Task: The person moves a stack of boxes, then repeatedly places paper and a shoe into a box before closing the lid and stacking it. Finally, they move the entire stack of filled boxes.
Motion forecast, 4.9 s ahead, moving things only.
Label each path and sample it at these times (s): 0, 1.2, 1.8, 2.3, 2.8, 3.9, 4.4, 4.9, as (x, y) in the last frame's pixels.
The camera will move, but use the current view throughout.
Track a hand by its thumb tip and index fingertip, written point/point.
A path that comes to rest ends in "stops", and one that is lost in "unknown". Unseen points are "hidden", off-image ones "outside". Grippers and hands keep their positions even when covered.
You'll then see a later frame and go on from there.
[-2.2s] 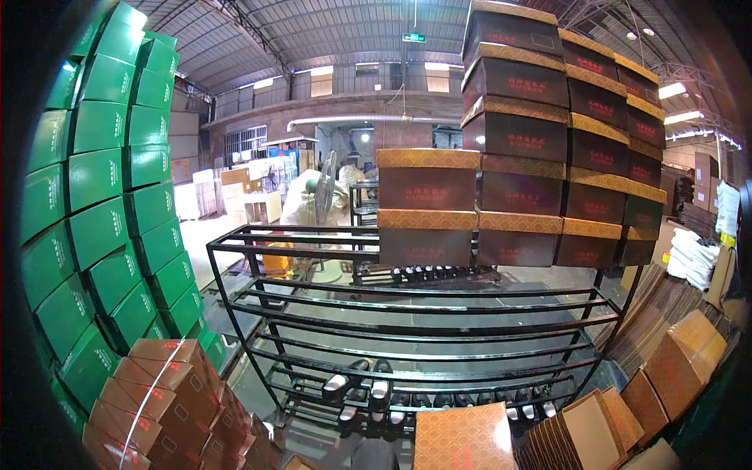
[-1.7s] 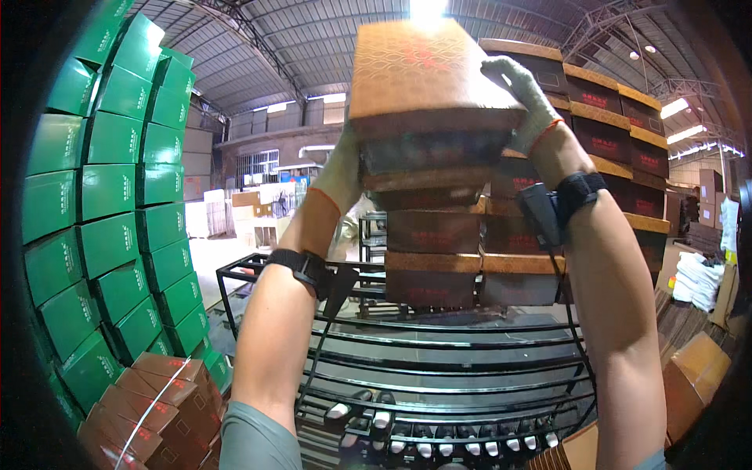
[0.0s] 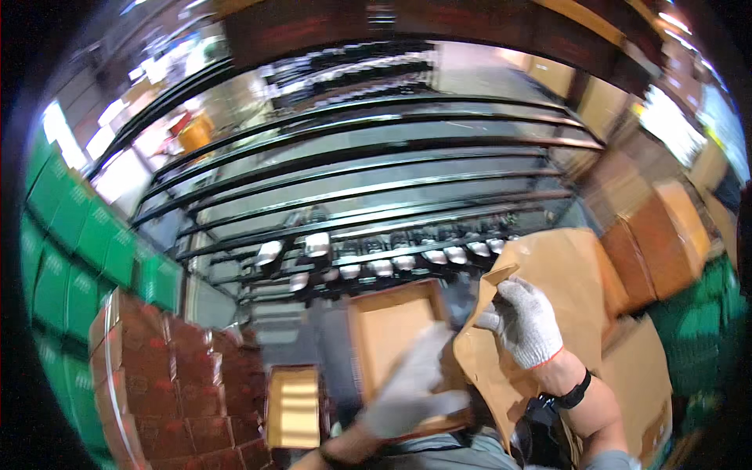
brown shoebox: (403, 352) (350, 362) (390, 360) (425, 357) (419, 358) (441, 347) (433, 298) hidden
sheet of brown paper: (541, 317) (392, 308) (352, 383) (417, 370) (410, 394) hidden hidden hidden
black leather shoe: (317, 235) (290, 254) (417, 292) (434, 317) (445, 346) hidden hidden hidden
black leather shoe: (275, 244) (265, 273) (364, 350) hidden hidden hidden hidden hidden
orange patterned box lid: hidden hidden (522, 327) (522, 327) (574, 285) (441, 343) (434, 299) hidden
left hand: (437, 375)/(446, 345) (367, 379)/(357, 370) (334, 371)/(337, 354) (477, 390)/(460, 370) (433, 339)/(419, 301) (384, 311)/(403, 295) (408, 378)/(394, 347) unknown
right hand: (505, 285)/(498, 290) (260, 288)/(278, 275) (429, 387)/(431, 345) (502, 303)/(485, 295) (567, 334)/(578, 314) (474, 323)/(478, 272) (472, 356)/(482, 313) unknown

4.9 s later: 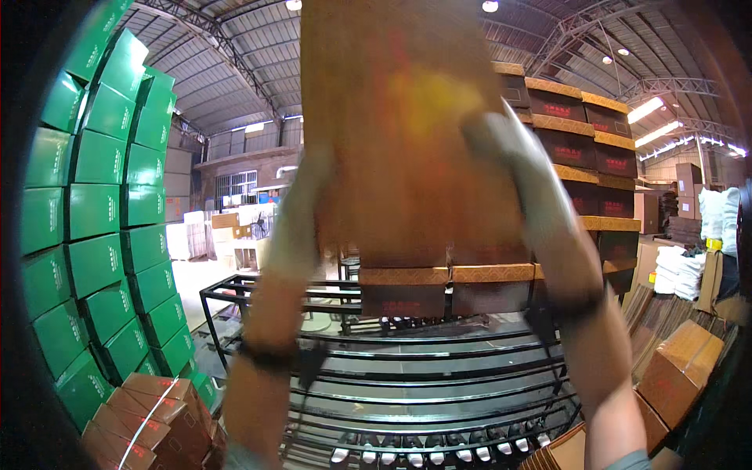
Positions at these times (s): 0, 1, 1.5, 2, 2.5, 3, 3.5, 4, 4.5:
brown shoebox: hidden outside outside (419, 469) hidden hidden hidden hidden hidden
black leather shoe: (540, 430) (540, 430) (540, 430) (540, 430) (540, 430) (542, 438) (534, 442) (519, 455) (517, 465)
left hand: (319, 186)/(329, 165) outside outside outside outside outside outside outside outside

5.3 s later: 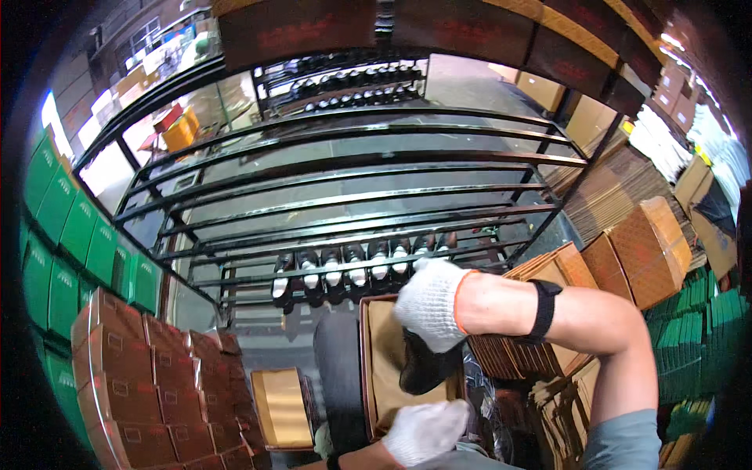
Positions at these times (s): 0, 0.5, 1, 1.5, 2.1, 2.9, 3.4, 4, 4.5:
brown shoebox: (405, 367) (419, 374) (411, 372) (414, 305) (390, 318) (396, 378) (393, 375) hidden hidden
brown shoebox: (282, 408) (282, 408) (282, 408) (282, 408) (282, 408) (282, 408) (248, 376) (436, 381) (359, 314)
sheet of brown paper: (394, 370) (417, 403) (402, 404) hidden hidden hidden hidden hidden hidden
sheet of brown paper: hidden hidden hidden hidden hidden hidden (616, 383) (618, 387) (454, 339)
black leather shoe: (429, 358) (456, 314) (449, 363) hidden hidden hidden hidden hidden hidden
orange patterned box lid: (552, 311) (552, 311) (552, 308) (422, 377) (388, 349) (399, 375) (397, 370) hidden hidden
left hand: (455, 417)/(452, 404) (433, 349)/(428, 317) (430, 346)/(429, 315) (403, 429)/(370, 390) (348, 360)/(340, 332) (337, 338)/(326, 320) (294, 397)/(282, 394) (351, 402)/(374, 391) (367, 372)/(365, 352)
right hand: (438, 334)/(426, 324) (456, 316)/(481, 272) (539, 359)/(549, 324) (477, 416)/(492, 390) (421, 358)/(430, 315) (423, 335)/(438, 296) (487, 371)/(492, 352) (603, 383)/(602, 386) (483, 256)/(479, 257)

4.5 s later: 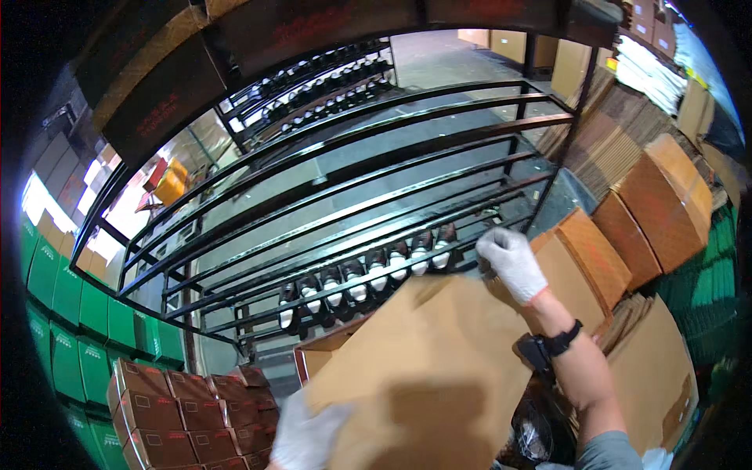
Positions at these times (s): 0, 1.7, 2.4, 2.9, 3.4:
brown shoebox: (323, 355) (319, 429) (343, 398) (356, 415) (350, 402)
sheet of brown paper: (423, 376) (310, 412) (347, 430) (341, 412) (341, 412)
black leather shoe: (443, 249) (452, 306) (397, 373) (406, 387) hidden
orange patterned box lid: (564, 282) (564, 282) (564, 282) (586, 284) (443, 363)
left hand: (344, 408)/(343, 387) (348, 426)/(371, 385) (373, 360)/(348, 311) (349, 433)/(314, 399) (324, 400)/(338, 374)
right hand: (474, 254)/(471, 254) (479, 407)/(489, 347) (547, 329)/(558, 297) (581, 327)/(587, 326) (521, 386)/(517, 358)

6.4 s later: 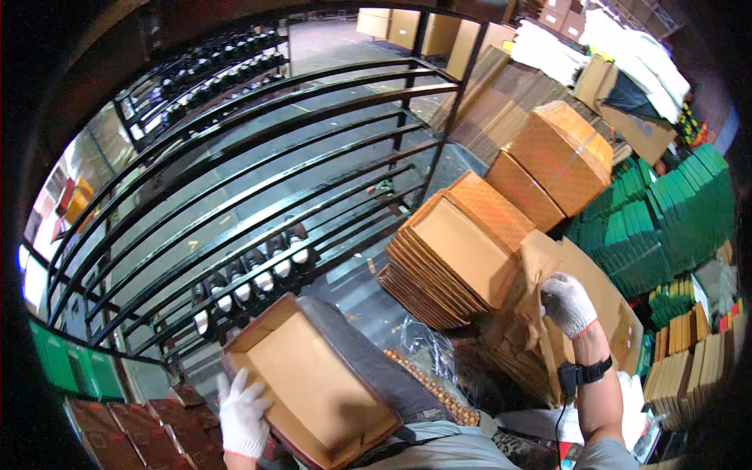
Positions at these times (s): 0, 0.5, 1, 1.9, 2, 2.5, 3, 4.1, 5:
brown shoebox: (310, 385) (235, 353) (240, 385) (318, 365) (323, 370) (309, 368) (336, 372) (288, 340) hidden
brown shoebox: hidden (256, 418) (256, 418) (256, 418) (256, 418) (256, 418) (256, 418) (260, 397) (316, 361)
sheet of brown paper: (546, 305) (313, 356) (276, 355) (311, 354) (315, 369) (322, 400) hidden hidden hidden
sheet of brown paper: hidden hidden hidden (565, 322) (565, 322) (565, 322) (565, 322) hidden (582, 308)
black leather shoe: (298, 247) (298, 247) (304, 247) (343, 297) (273, 318) (339, 347) hidden hidden hidden
orange patterned box lid: (461, 249) (461, 249) (461, 249) (461, 249) (461, 249) (464, 241) (343, 366) (301, 332) hidden
left hand: (260, 412)/(272, 399) (273, 401)/(276, 400) (261, 425)/(267, 435) (368, 367)/(358, 361) (372, 371)/(333, 359) (324, 351)/(296, 314) (359, 437)/(301, 401) (258, 402)/(245, 413) (242, 395)/(244, 376)
right hand: (544, 283)/(542, 289) (331, 246)/(334, 238) (274, 265)/(285, 252) (399, 350)/(377, 300) (351, 334)/(294, 281) (459, 287)/(459, 246) (416, 386)/(412, 339) (320, 305)/(325, 271) (559, 307)/(561, 316)

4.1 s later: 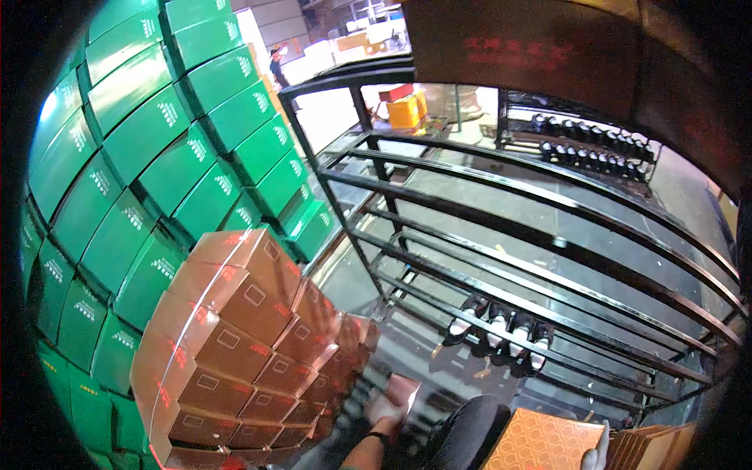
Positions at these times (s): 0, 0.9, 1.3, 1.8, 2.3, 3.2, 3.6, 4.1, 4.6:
brown shoebox: (399, 397) outside (542, 466) (395, 403) (413, 397) (535, 469) (534, 465) (538, 469) (528, 465)
sheet of brown paper: hidden hidden outside (467, 420) (470, 416) (534, 451) (517, 448) outside (502, 467)
black leather shoe: (539, 347) (539, 347) (539, 347) (538, 322) (535, 357) outside outside outside (558, 466)
black leather shoe: (518, 337) (518, 337) (518, 337) (519, 316) (514, 350) hidden hidden hidden hidden
orange patterned box lid: (543, 443) hidden hidden hidden hidden hidden hidden (603, 436) hidden
orange patterned box lid: (657, 464) (657, 464) (657, 464) (657, 464) (657, 464) (657, 464) (657, 464) (636, 458) (660, 451)
left hand: (401, 408)/(376, 397) outside outside outside/(368, 465) outside/(391, 456) outside outside (556, 445)/(576, 411) outside/(445, 460)

